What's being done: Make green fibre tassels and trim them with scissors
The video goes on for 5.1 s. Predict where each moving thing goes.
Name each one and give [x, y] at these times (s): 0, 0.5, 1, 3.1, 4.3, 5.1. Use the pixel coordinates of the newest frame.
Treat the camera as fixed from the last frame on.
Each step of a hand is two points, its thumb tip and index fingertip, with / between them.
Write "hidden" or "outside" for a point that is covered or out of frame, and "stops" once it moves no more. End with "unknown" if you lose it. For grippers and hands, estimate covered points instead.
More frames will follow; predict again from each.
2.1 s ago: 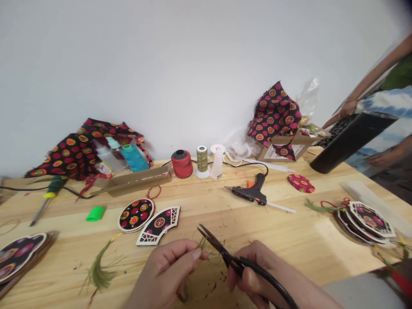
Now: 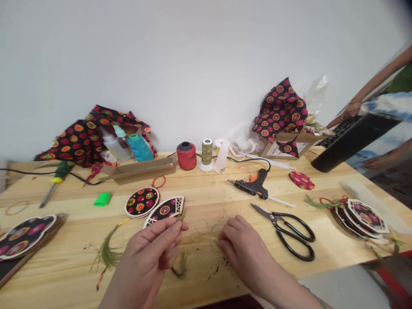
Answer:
green fibre bundle: [176, 244] [178, 243] [184, 242] [158, 222] [173, 231] [193, 244]
thin green thread: [218, 228] [228, 208] [230, 182] hidden [262, 207] [220, 219]
left hand: [184, 226]/[182, 225] [184, 223]/[183, 223] [191, 222]/[192, 225] [173, 200]/[176, 200] [187, 208]/[189, 210] [205, 220]/[211, 230]
right hand: [226, 236]/[224, 246] [238, 198]/[239, 204] [231, 173]/[235, 183] [248, 249]/[248, 259] [274, 204]/[280, 216] [229, 213]/[226, 224]

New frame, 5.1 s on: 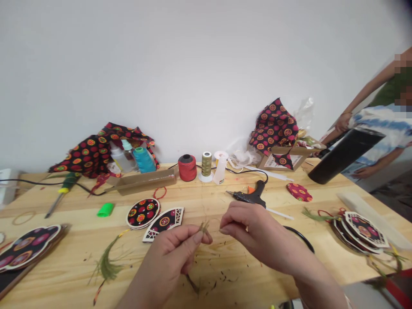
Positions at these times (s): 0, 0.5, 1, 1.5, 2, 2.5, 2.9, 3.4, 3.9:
green fibre bundle: [192, 254] [183, 248] [185, 247] [188, 250] [168, 241] [172, 230] [192, 243] stops
thin green thread: [216, 228] [229, 207] [204, 225] [213, 218] [210, 222] [207, 226] [204, 229] [203, 230] [199, 234]
left hand: [203, 230]/[210, 241] [193, 222]/[200, 229] [196, 225]/[201, 227] [203, 227]/[206, 230] [184, 220]/[187, 221] [183, 215]/[187, 214] [201, 220]/[207, 226] [201, 220]/[207, 224] [203, 225]/[205, 234]
right hand: [226, 224]/[223, 234] [253, 196]/[256, 212] [208, 224]/[198, 232] [219, 212]/[221, 222] [348, 176]/[346, 184] [262, 204]/[263, 191] [204, 227]/[220, 224] [204, 229]/[218, 234] [203, 234]/[205, 245]

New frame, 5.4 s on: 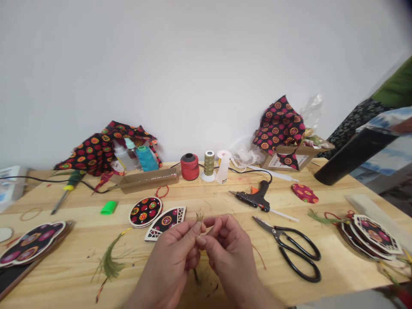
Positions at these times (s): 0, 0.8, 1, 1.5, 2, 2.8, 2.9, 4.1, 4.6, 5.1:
green fibre bundle: [196, 244] [201, 254] [202, 254] [206, 246] [215, 230] [240, 192] [242, 186] [204, 254] [198, 261] [190, 266]
thin green thread: [205, 233] hidden hidden hidden hidden hidden hidden [232, 238] stops
left hand: [206, 224]/[208, 233] [213, 229]/[213, 252] [213, 232]/[216, 253] [211, 233]/[224, 239] [215, 235]/[223, 243] [198, 223]/[200, 213] [191, 219]/[189, 200] [210, 230]/[210, 231] [207, 224]/[208, 226] [204, 226]/[204, 229]
right hand: [199, 236]/[215, 238] [207, 235]/[204, 226] [209, 238]/[211, 235] [210, 227]/[222, 230] [221, 210]/[228, 215] [259, 163]/[263, 171] [250, 166]/[256, 174] [209, 278]/[206, 295] outside unknown

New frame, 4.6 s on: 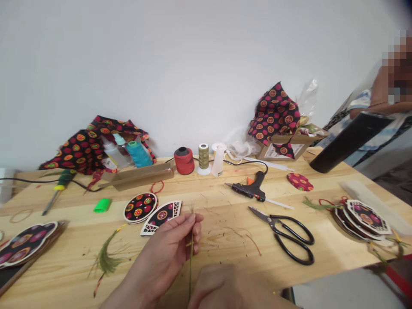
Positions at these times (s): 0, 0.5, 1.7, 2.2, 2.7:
black-handled scissors: [278, 225] [278, 225] [275, 224] [261, 228] hidden
green fibre bundle: [192, 253] [184, 258] [177, 258] [179, 260] [180, 254]
left hand: [200, 217]/[202, 219] [197, 218]/[198, 222] [192, 229]/[194, 233] [193, 229]/[195, 235] [195, 227]/[198, 236]

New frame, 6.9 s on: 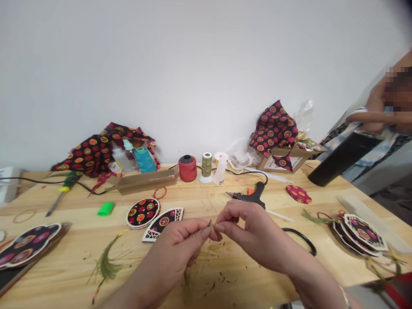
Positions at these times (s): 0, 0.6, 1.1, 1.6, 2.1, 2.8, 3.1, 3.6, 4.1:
green fibre bundle: [195, 251] [171, 248] [174, 243] [187, 243] [189, 243] [190, 245] [187, 245] [185, 243] [181, 245]
thin green thread: hidden [204, 253] [205, 239] [203, 221] [200, 222] [199, 222] [201, 219] [204, 214] [217, 210]
left hand: [212, 224]/[219, 241] [182, 216]/[190, 224] [187, 213]/[194, 218] [198, 218]/[205, 218] [202, 219]/[206, 214] [202, 218]/[207, 220] [196, 215]/[202, 218] [194, 217]/[198, 214] [190, 214]/[194, 216]
right hand: [221, 223]/[218, 235] [211, 259]/[211, 267] [208, 235]/[210, 244] [201, 226]/[201, 239] [199, 222]/[197, 235] [200, 221]/[200, 237] [216, 212]/[197, 229] [235, 201]/[205, 215] [235, 209]/[231, 206]

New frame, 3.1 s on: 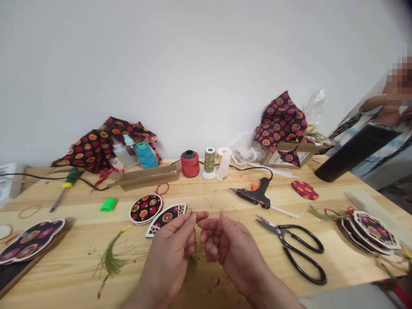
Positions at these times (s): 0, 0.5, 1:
thin green thread: [205, 216] [208, 211] [221, 207]
left hand: [200, 212]/[205, 214] [198, 214]/[201, 211] [193, 211]/[197, 213]
right hand: [220, 209]/[201, 226] [241, 198]/[209, 212] [239, 205]/[235, 202]

